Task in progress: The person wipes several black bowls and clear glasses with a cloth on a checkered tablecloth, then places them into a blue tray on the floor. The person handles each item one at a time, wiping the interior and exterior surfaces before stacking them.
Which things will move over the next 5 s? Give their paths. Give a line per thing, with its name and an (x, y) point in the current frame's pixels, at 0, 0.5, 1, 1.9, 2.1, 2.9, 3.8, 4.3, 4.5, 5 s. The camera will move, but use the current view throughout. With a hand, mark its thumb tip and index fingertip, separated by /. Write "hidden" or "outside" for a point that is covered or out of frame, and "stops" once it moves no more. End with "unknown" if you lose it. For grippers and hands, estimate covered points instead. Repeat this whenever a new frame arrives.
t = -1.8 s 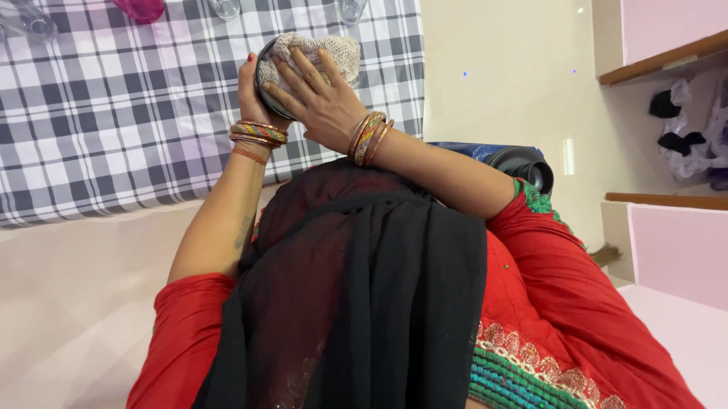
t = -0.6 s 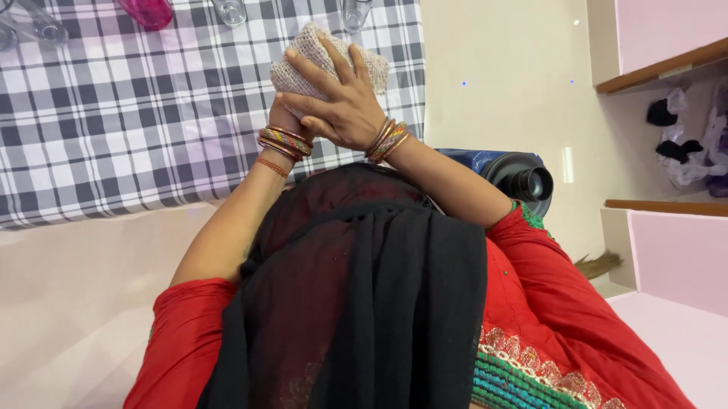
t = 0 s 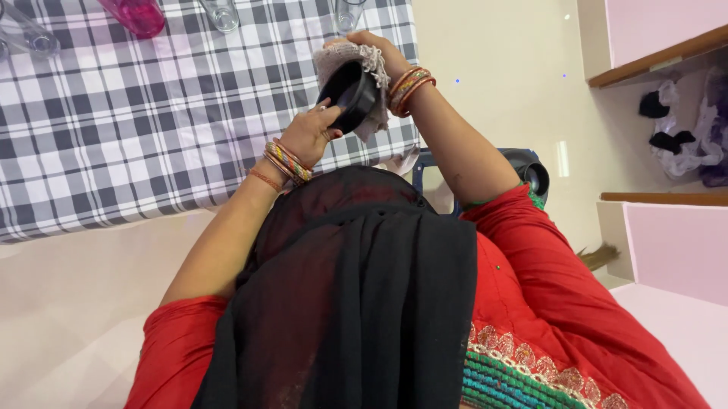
beige knitted cloth: (357, 80) (323, 85) (357, 79) (316, 111) (329, 113) (349, 90) (335, 238) stops
small black bowl: (347, 97) (301, 77) (319, 74) (300, 86) (304, 102) (303, 107) (379, 111) (451, 91) (450, 94) (436, 136)
left hand: (338, 128)/(343, 113) (326, 105)/(307, 67) (288, 91)/(277, 52) (273, 81)/(300, 80) (271, 78)/(302, 82) (269, 90)/(309, 96) (324, 103)/(353, 120) (303, 146)/(308, 149) (302, 139)/(308, 142) (388, 143)/(378, 137)
right hand: (352, 35)/(329, 44) (324, 77)/(331, 42) (358, 52)/(342, 51) (302, 121)/(298, 80) (333, 137)/(303, 120) (336, 119)/(319, 116) (374, 151)/(373, 142) (441, 110)/(438, 110) (440, 114)/(438, 114) (436, 147)/(457, 137)

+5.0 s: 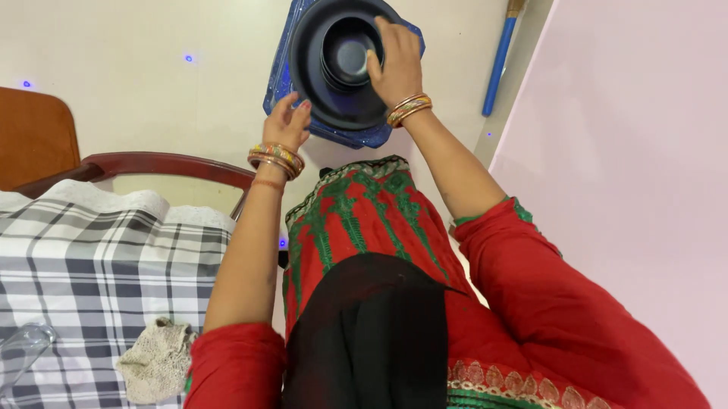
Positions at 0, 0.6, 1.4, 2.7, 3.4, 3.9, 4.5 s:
beige knitted cloth: (157, 360) (157, 360) (157, 360) (157, 360) (157, 360) (157, 360) (259, 243)
small black bowl: (351, 49) (365, 82) (362, 86) (395, 156) (419, 126) outside outside
small black bowl: hidden (371, 90) (366, 90) (421, 107) hidden hidden hidden
small black bowl: (348, 66) (369, 96) (364, 96) outside stops
left hand: (306, 105)/(297, 96) (357, 103)/(334, 88) (354, 98)/(333, 75) (373, 161)/(374, 152) (411, 134)/(396, 128) (437, 191)/(434, 180) (300, 272)/(304, 266)
right hand: (365, 59)/(380, 21) (383, 99)/(378, 94) (385, 77)/(389, 63) (440, 110)/(449, 98) (444, 116)/(443, 106) (487, 150)/(486, 138) (297, 230)/(278, 223)

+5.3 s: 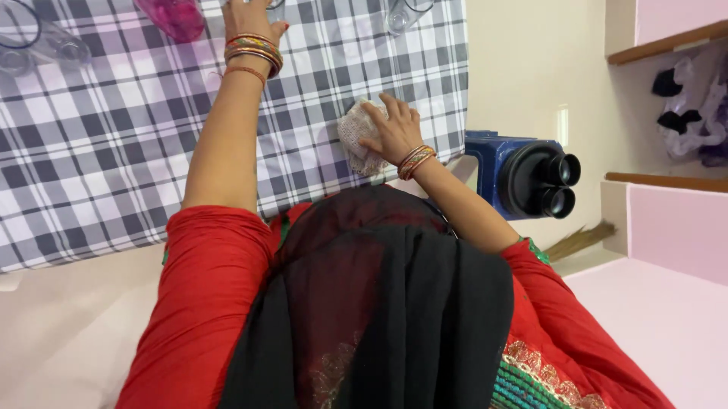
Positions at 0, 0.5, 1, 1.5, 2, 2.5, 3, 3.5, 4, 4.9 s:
beige knitted cloth: (362, 136) (371, 110) (387, 146) (375, 175) (378, 186) (380, 186) (407, 182) (403, 197) (406, 183) (396, 212)
clear drinking glass: (268, 3) (271, 15) (330, 99) (319, 117) (329, 142) (339, 140) (347, 129) (342, 124) (343, 123) (338, 137)
left hand: (285, 22)/outside (283, 20)/(265, 18) (332, 118)/(324, 122) (334, 136)/(312, 86) (347, 161)/(336, 103) (348, 174)/(339, 99) (352, 158)/(342, 109) (317, 88)/(326, 105) (313, 96)/(322, 99) (319, 104)/(328, 125)
right hand: (361, 142)/(362, 101) (379, 124)/(363, 93) (361, 144)/(347, 93) (352, 157)/(349, 107) (362, 150)/(351, 114) (367, 176)/(357, 140) (370, 132)/(364, 115) (368, 166)/(356, 138) (366, 150)/(366, 91) (382, 167)/(362, 159)

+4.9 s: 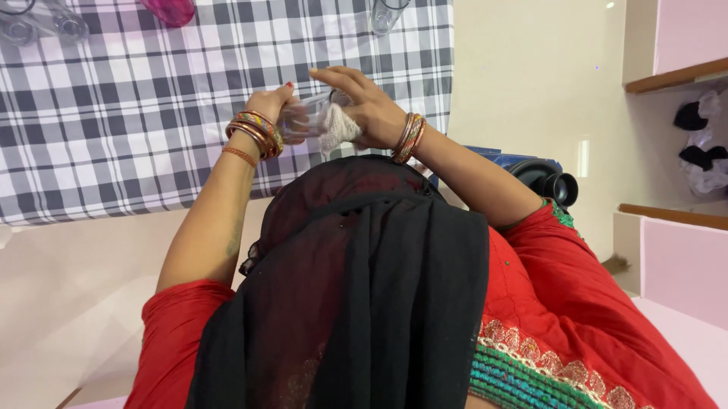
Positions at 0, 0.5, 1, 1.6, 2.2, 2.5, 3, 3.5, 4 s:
beige knitted cloth: (338, 127) (349, 65) (309, 70) (336, 95) (340, 97) (338, 101) (349, 83) (354, 99) (343, 79)
clear drinking glass: (309, 115) (297, 107) (295, 90) (289, 39) (289, 36) (282, 33) (315, 97) stops
left hand: (289, 81)/(299, 104) (287, 88)/(306, 67) (267, 65)/(290, 53) (318, 46)/(276, 12) (317, 44)/(272, 9) (308, 40)/(262, 5) (332, 116)/(324, 71) (330, 116)/(327, 71) (325, 122)/(317, 72)
right hand: (350, 135)/(327, 123) (335, 78)/(343, 17) (306, 46)/(296, 8) (340, 64)/(318, 64) (347, 64)/(326, 62) (345, 73)/(326, 62) (354, 55)/(354, 40) (350, 90)/(352, 69) (344, 86)/(346, 69)

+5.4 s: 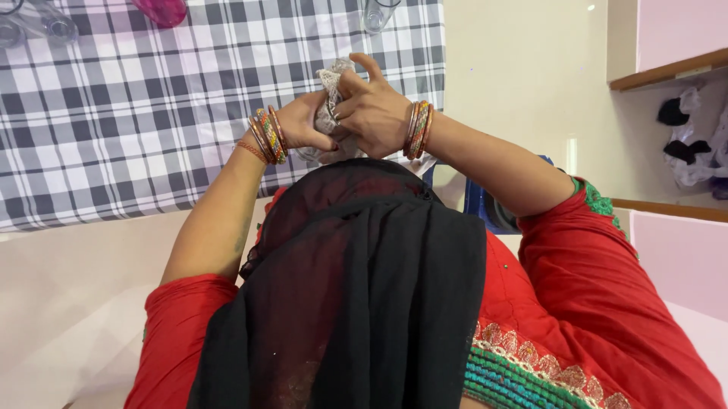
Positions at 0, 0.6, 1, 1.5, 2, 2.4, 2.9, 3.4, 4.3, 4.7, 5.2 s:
beige knitted cloth: (336, 102) (347, 101) (351, 106) (375, 87) (366, 115) (366, 122) (366, 118) (375, 118) (374, 106) (405, 81) (405, 81)
clear drinking glass: (318, 127) (315, 123) (320, 122) (322, 126) (322, 125) (338, 89) (338, 76) (340, 89) (298, 128) (334, 125) (419, 130)
left hand: (331, 147)/(344, 103) (325, 143)/(336, 102) (329, 141)/(349, 92) (333, 145)/(346, 102) (334, 144)/(351, 109) (325, 57)/(329, 67) (316, 51)/(321, 46) (311, 58)/(320, 61) (285, 108)/(296, 125) (310, 117)/(310, 93) (386, 139)/(387, 97)
right hand: (362, 137)/(344, 134) (357, 127)/(342, 111) (364, 142)/(358, 95) (364, 132)/(338, 115) (362, 153)/(339, 134) (355, 137)/(340, 97) (363, 111)/(349, 74) (356, 113)/(349, 78) (321, 103)/(327, 80) (327, 137)/(334, 106) (380, 149)/(400, 118)

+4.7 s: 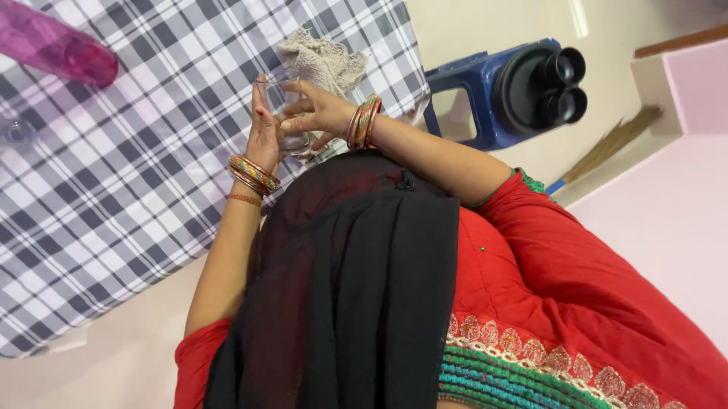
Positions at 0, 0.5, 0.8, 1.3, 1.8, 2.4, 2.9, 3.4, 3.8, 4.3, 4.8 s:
clear drinking glass: (284, 114) (432, 66) (458, 41) (455, 17) (453, 20) (450, 31) (426, 33) (446, 48) (444, 59) (499, 15) (499, 15)
left hand: (258, 112)/(255, 81) (345, 110)/(331, 61) (304, 142)/(284, 107) (309, 187)/(302, 163) (316, 189)/(318, 175) (311, 193)/(316, 179) (334, 197)/(337, 187) (370, 102)/(389, 70) (363, 101)/(380, 76) (393, 119)/(415, 84) (245, 123)/(233, 90)
right hand: (286, 125)/(286, 85) (347, 118)/(360, 76) (399, 73)/(427, 48) (402, 48)/(431, 31) (405, 52)/(432, 46) (407, 63)/(428, 62) (368, 69)/(393, 60) (358, 103)/(372, 85) (346, 108)/(363, 92) (366, 159)/(372, 140) (293, 100)/(286, 91)

